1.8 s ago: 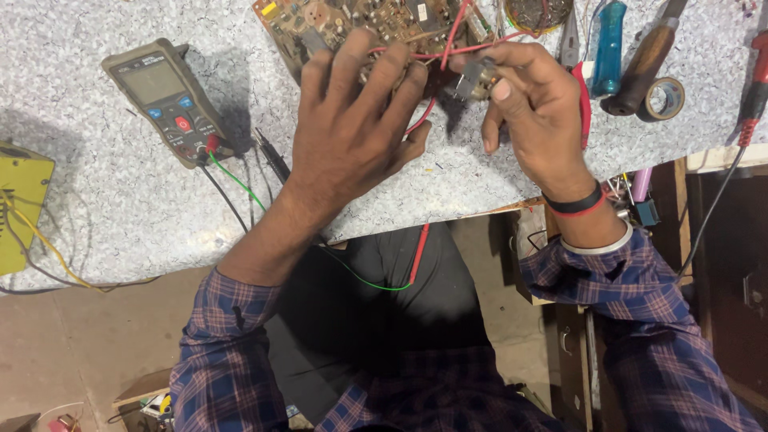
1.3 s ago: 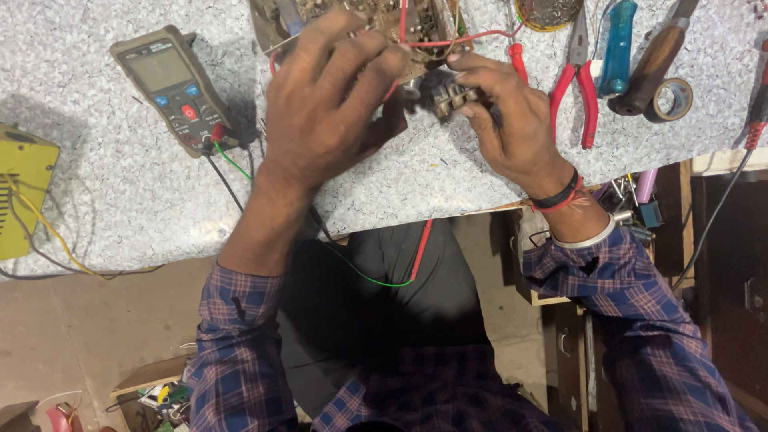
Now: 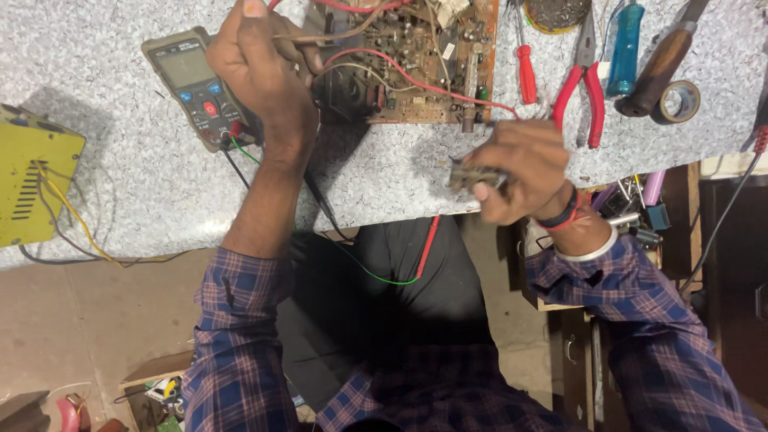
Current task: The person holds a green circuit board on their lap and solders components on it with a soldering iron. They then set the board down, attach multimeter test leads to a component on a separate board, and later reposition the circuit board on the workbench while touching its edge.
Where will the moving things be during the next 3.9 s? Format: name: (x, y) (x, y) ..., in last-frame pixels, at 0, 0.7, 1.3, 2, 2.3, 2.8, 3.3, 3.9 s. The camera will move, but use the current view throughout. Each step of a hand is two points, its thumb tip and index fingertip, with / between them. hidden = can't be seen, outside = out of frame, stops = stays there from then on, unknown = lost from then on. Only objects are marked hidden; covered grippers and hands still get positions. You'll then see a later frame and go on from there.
large circuit board with wires: (402, 50) (409, 37) (407, 19) (406, 30) (399, 56) (394, 72) stops
small connector block: (478, 178) (464, 142) (464, 133) (479, 86) (460, 103) (462, 106) (461, 99) (460, 97)
left hand: (248, 9)/(287, 54) (338, 49)/(334, 20) (391, 65)/outside (414, 98)/(383, 34) (385, 74)/(384, 73) (377, 68)/(373, 79) (364, 59)/(365, 84) (365, 62)/(367, 83)
right hand: (477, 173)/(477, 157) (467, 136)/(444, 102) (468, 126)/(456, 81) (474, 101)/(476, 65) (470, 116)/(469, 87) (466, 124)/(462, 101) (470, 115)/(463, 94) (469, 110)/(463, 97)

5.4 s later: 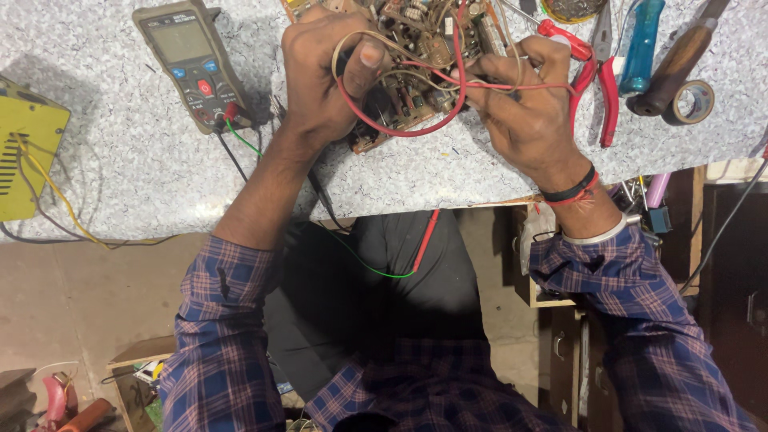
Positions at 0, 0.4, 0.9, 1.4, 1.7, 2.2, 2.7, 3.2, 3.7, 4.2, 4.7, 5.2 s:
small connector block: (470, 82) (467, 86) (472, 87) (472, 86) (473, 87) (471, 90) (452, 106) (456, 98) (461, 95) (461, 94) (457, 103) (460, 95)
left hand: (376, 51)/(369, 66) (373, 49)/(369, 68) (376, 51)/(373, 65) (377, 52)/(372, 65) (378, 51)/(373, 66) (367, 38)/(372, 72) (350, 20)/(373, 59) stops
right hand: (473, 97)/(465, 87) (474, 97)/(461, 92) (486, 104)/(455, 91) (480, 98)/(471, 89) (472, 101)/(468, 86) (474, 96)/(462, 73) (463, 117)/(459, 80) (464, 108)/(453, 72) (466, 113)/(467, 75) (465, 114)/(466, 78) (463, 116)/(466, 98) (469, 108)/(472, 76)

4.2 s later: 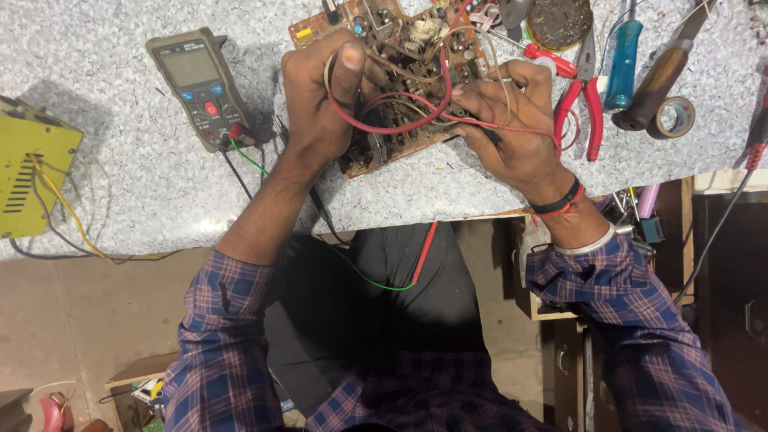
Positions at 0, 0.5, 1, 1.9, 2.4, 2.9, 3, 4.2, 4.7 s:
small connector block: (455, 112) (451, 120) (454, 112) (452, 113) (452, 113) (477, 98) (465, 108) (450, 115) (450, 114)
left hand: (350, 50)/(371, 77) (349, 50)/(371, 78) (348, 49)/(368, 78) (346, 52)/(369, 79) (345, 53)/(368, 78) (346, 52)/(369, 78) (345, 52)/(368, 79) (328, 47)/(358, 81) (331, 44)/(360, 69)
right hand: (460, 130)/(459, 96) (457, 132)/(460, 115) (463, 124)/(465, 95) (459, 125)/(461, 107) (458, 127)/(460, 103) (474, 111)/(496, 89) (463, 122)/(484, 102) (465, 134)/(459, 117) (463, 130)/(457, 111)

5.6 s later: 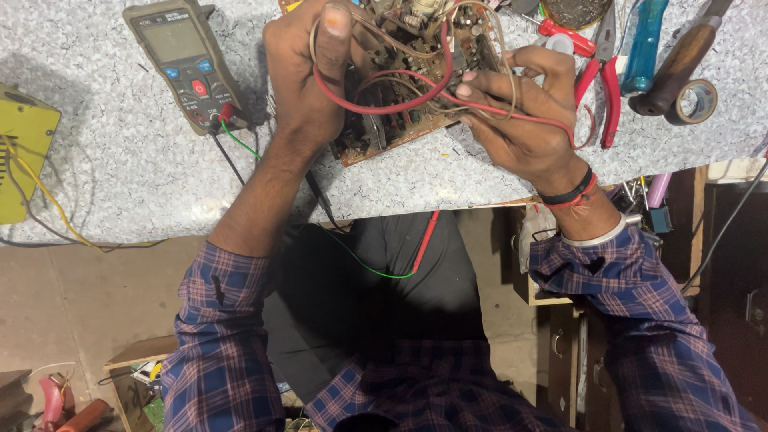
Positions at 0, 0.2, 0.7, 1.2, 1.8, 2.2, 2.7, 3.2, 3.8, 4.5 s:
left hand: (333, 18)/(363, 44) (334, 20)/(362, 45) (336, 20)/(364, 47) (335, 20)/(363, 48) (339, 21)/(367, 44) (337, 20)/(365, 48) (332, 19)/(362, 54) (297, 15)/(345, 55) (302, 16)/(343, 62) (313, 20)/(351, 67)
right hand: (462, 114)/(461, 87) (464, 112)/(462, 88) (463, 115)/(462, 99) (465, 115)/(460, 109) (468, 115)/(464, 112) (467, 116)/(460, 109) (469, 114)/(462, 109) (465, 120)/(478, 73) (462, 120)/(461, 89) (466, 109)/(453, 91)

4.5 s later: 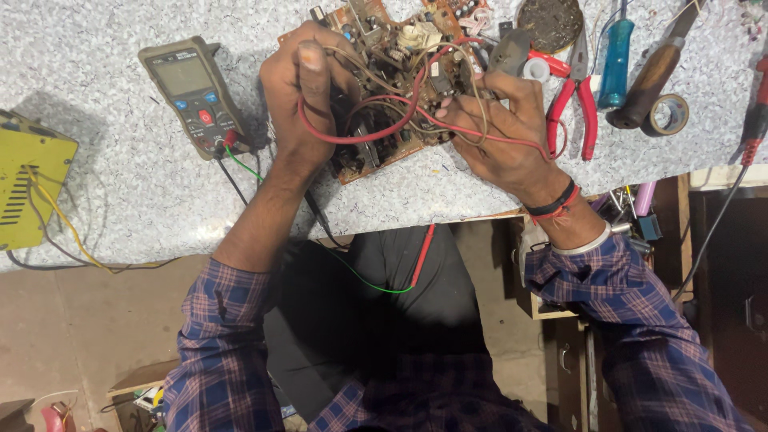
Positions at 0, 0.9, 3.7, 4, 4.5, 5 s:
left hand: (308, 53)/(346, 92) (313, 52)/(348, 76) (455, 14)/outside (449, 31)/outside (448, 29)/outside (448, 34)/outside
right hand: (456, 128)/(442, 111) (448, 129)/(439, 124) (470, 103)/(464, 79) (471, 114)/(465, 89) (465, 127)/(463, 91) (474, 113)/(465, 93)

